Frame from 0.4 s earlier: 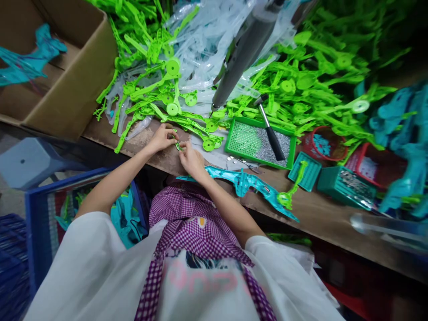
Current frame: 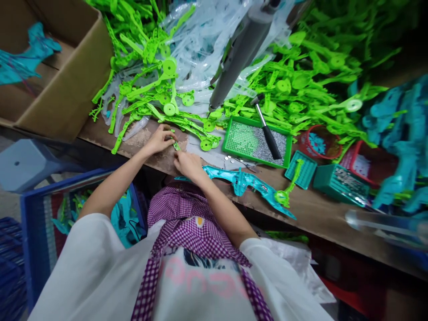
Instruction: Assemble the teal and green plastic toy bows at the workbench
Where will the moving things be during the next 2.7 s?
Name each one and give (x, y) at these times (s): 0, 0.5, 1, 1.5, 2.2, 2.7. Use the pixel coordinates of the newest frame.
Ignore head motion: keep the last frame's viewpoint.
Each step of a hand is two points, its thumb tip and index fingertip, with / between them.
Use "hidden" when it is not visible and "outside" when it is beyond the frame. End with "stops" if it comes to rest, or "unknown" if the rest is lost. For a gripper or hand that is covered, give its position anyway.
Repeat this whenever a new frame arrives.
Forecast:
green plastic bow limb: (177, 149) (184, 159) (184, 158) (183, 158) (180, 148) (180, 148)
left hand: (174, 141)/(176, 139) (178, 148)/(176, 141) stops
right hand: (176, 159)/(176, 157) (187, 156)/(186, 157) (182, 156)/(186, 158) (183, 156)/(182, 150) (180, 150)/(181, 151) (182, 151)/(181, 151)

